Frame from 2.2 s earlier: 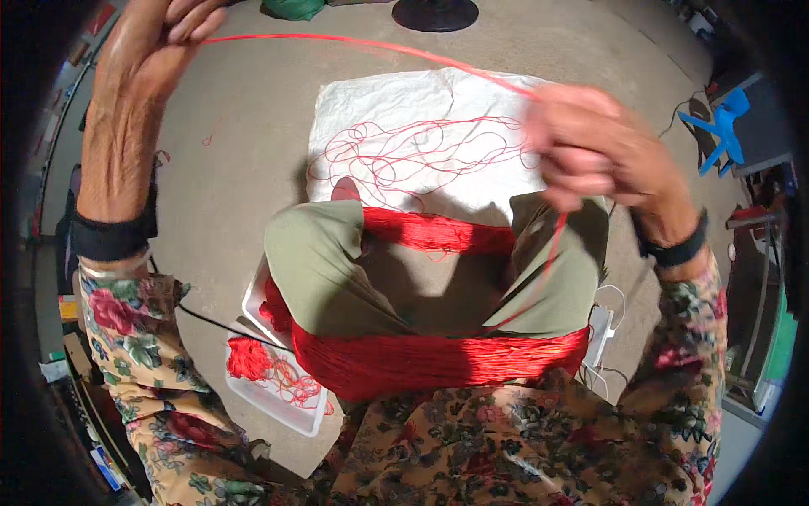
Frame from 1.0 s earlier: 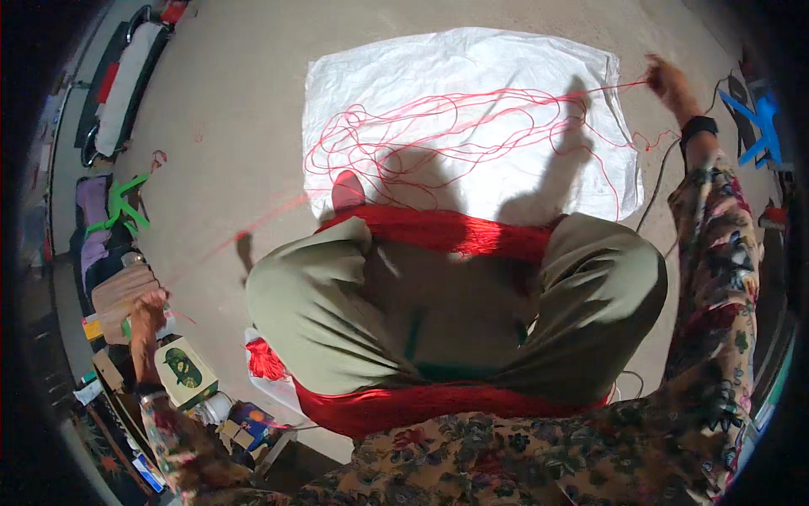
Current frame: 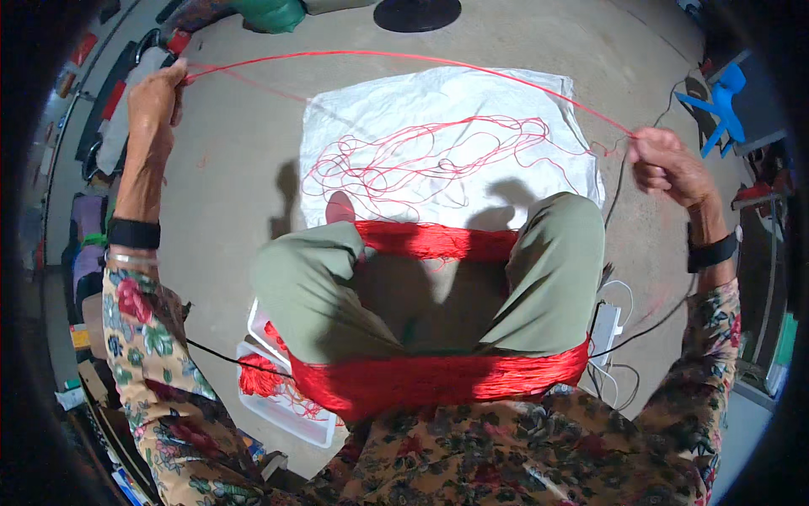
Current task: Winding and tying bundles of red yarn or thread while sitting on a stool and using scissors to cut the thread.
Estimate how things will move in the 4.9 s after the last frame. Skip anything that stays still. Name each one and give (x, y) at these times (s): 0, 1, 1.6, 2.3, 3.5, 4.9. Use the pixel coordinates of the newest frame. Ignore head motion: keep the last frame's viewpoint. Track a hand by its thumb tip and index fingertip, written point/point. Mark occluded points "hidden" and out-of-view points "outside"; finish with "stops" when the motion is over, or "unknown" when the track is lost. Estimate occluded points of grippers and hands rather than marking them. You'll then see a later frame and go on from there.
long red thread strand: (423, 58) (427, 118) (265, 143) (440, 85) (369, 153) (464, 53)
left hand: (192, 57)/(196, 76) (209, 223)/(211, 235) outside (274, 12)/(292, 12) (162, 273)/(171, 279) (444, 66)/(454, 84)
right hand: (642, 145)/(637, 160) (636, 64)/(633, 64) (373, 165)/(330, 165) (579, 140)/(563, 155) (617, 66)/(610, 68) outside

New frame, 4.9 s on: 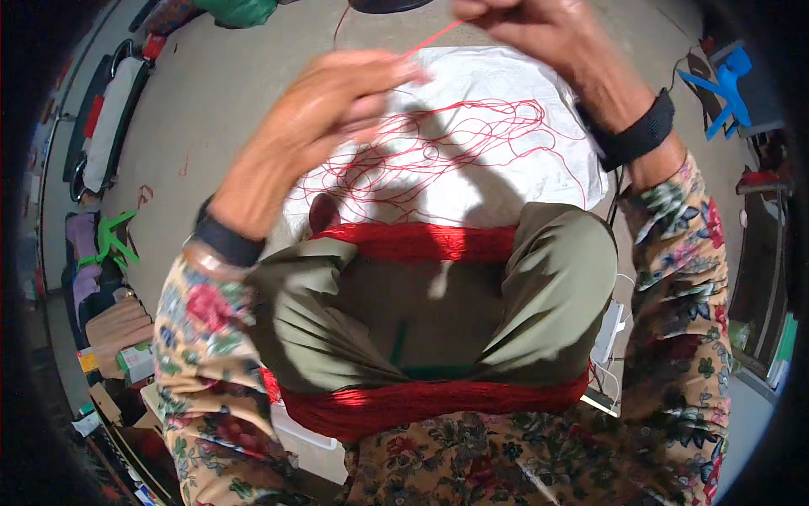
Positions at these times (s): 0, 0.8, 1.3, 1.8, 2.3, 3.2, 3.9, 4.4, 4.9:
long red thread strand: (432, 39) (186, 346) (388, 147) (453, 60) (377, 183) (417, 152) (403, 79) (216, 247) (338, 137)
left hand: (405, 61)/(422, 80) (79, 211)/(112, 188) (118, 168)/(126, 160) (419, 63)/(444, 78) (159, 318)/(170, 325) (152, 128)/(159, 126) (225, 173)/(232, 177) (146, 277)/(162, 278) (127, 89)/(141, 82)
right hand: outside (233, 267)/(256, 239) (678, 176)/(672, 184) outside (600, 60)/(594, 63) (677, 193)/(673, 202) (569, 24)/(561, 21) (489, 52)/(486, 60) (606, 224)/(591, 243)

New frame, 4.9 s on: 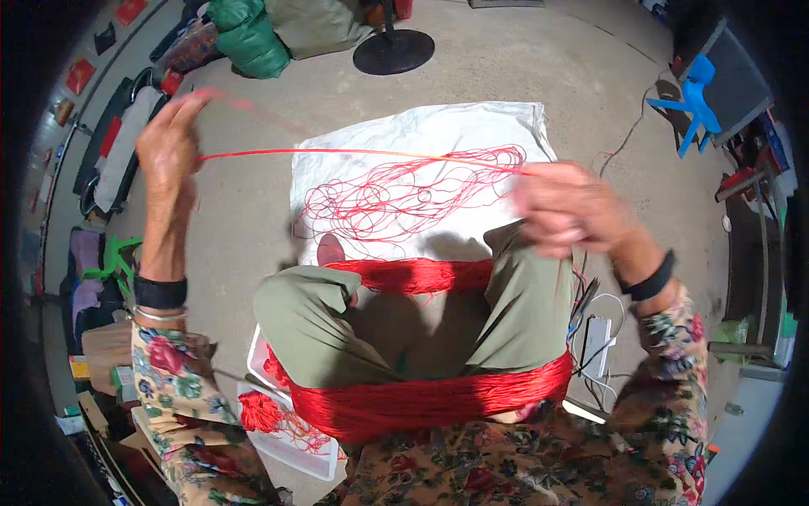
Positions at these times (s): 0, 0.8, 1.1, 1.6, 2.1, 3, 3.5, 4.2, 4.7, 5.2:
long red thread strand: (360, 152) (417, 91) (384, 174) (267, 199) (416, 159) (389, 175) (316, 177) (457, 253) (442, 169) (434, 214)
left hand: (193, 101)/(202, 100) (352, 127)/(359, 138) (182, 277)/(184, 283) (246, 71)/(282, 74) (177, 129)/(182, 130) (193, 275)/(196, 283) (249, 124)/(296, 117) (212, 188)/(221, 183) (209, 202)/(218, 197) (217, 184)/(226, 184)
right hand: (536, 195)/(530, 213) (490, 28)/(481, 29) (569, 94)/(567, 96) (293, 215)/(303, 223) (651, 201)/(648, 213) (548, 101)/(543, 100) (343, 253)/(340, 237) (671, 272)/(663, 283) (666, 117)/(657, 127) (646, 177)/(637, 183)

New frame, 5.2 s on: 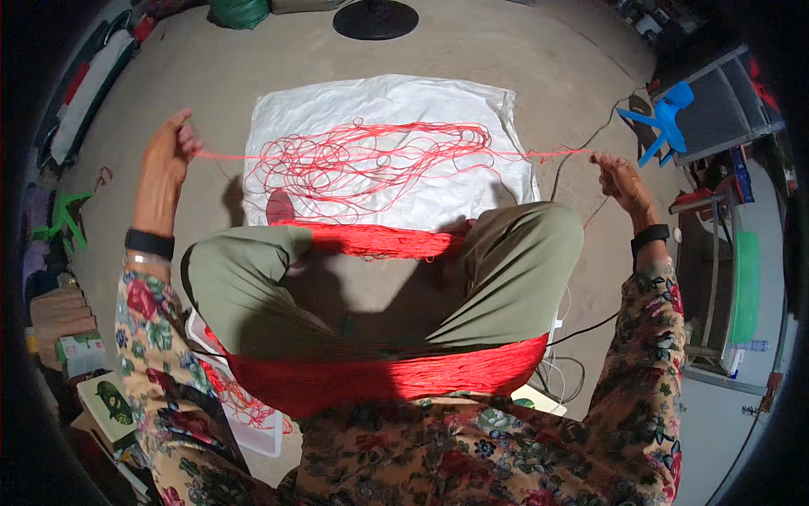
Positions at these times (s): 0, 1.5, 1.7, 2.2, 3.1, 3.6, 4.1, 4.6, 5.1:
long red thread strand: (398, 152) (151, 350) (227, 285) (265, 220) (268, 218) (266, 218) (249, 222) (241, 191) (231, 186)
large scissors with blue and black handles: (534, 283) (534, 283) (534, 283) (534, 283) (530, 289) (536, 293) (550, 287) (674, 267) (674, 285)
left hand: (186, 107)/(193, 110) (130, 370)/(147, 381) (163, 327)/(186, 339) (213, 220)/(216, 217) (226, 228)/(223, 227) (231, 230)/(229, 229) (236, 227)/(239, 226) (220, 194)/(236, 197) (207, 188)/(229, 192)
right hand: (604, 154)/(594, 160) (580, 88)/(574, 83) (570, 157)/(562, 154) (527, 328)/(523, 326) (492, 312)/(499, 319) (508, 315)/(505, 319) (532, 313)/(520, 316) (637, 295)/(634, 260) (630, 348)/(622, 272)

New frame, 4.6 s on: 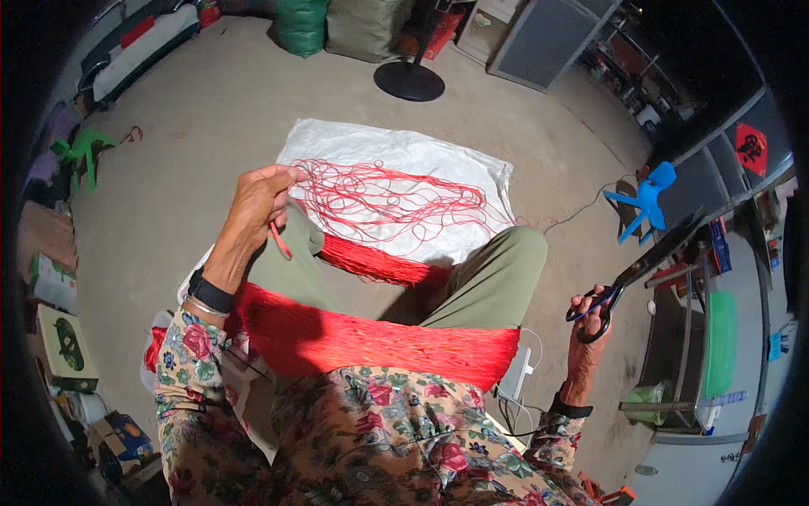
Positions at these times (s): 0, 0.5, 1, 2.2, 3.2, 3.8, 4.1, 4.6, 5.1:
long red thread strand: (307, 175) (313, 163) (390, 146) (457, 297) (451, 295) (403, 222) (410, 171) (423, 156) (436, 215)
large scissors with blue and black handles: (622, 283) (617, 283) (616, 296) (509, 241) (529, 237) (526, 242) (454, 290) (434, 291) (445, 281)
left hand: (291, 170)/(300, 178) (297, 157)/(308, 168) (362, 133)/(381, 149) (449, 321)/(440, 325) (436, 299)/(429, 302) (398, 212)/(395, 223) (400, 161)/(400, 172) (417, 145)/(414, 157) (422, 220)/(409, 224)
right hand: (594, 312)/(594, 290) (586, 343)/(582, 295) (585, 359)/(578, 306) (466, 317)/(479, 280) (480, 302)/(494, 279) (480, 310)/(491, 290) (480, 401)/(436, 346) (481, 399)/(428, 364) (489, 391)/(436, 354)

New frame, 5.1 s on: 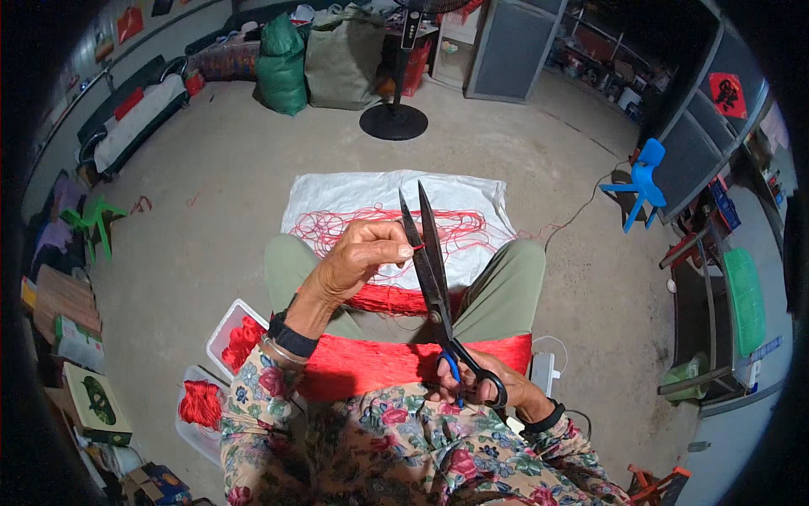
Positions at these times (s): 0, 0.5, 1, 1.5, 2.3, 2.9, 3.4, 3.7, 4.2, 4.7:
long red thread strand: (418, 248) (429, 256) (450, 240) (384, 206) (322, 230) (288, 210) (342, 199) (418, 190) (344, 218) (368, 225)
large scissors with blue and black handles: (437, 304) (440, 309) (456, 315) (552, 352) hidden hidden hidden hidden hidden hidden
left hand: (406, 254)/(398, 260) (424, 262)/(413, 276) (443, 235)/(430, 250) (369, 199)/(371, 218) (310, 181)/(315, 194) (268, 185)/(279, 203) (340, 211)/(351, 214) (392, 220)/(392, 222) (269, 251)/(287, 249) (247, 337)/(264, 332)
right hand: (491, 394)/(444, 370) (485, 383)/(444, 380) (477, 401)/(468, 403) (539, 360)/(535, 369) (506, 371)/(508, 378) (491, 334)/(494, 339) (549, 229)/(544, 228) (416, 236)/(411, 213) (388, 217)/(383, 223) (424, 204)/(419, 212)

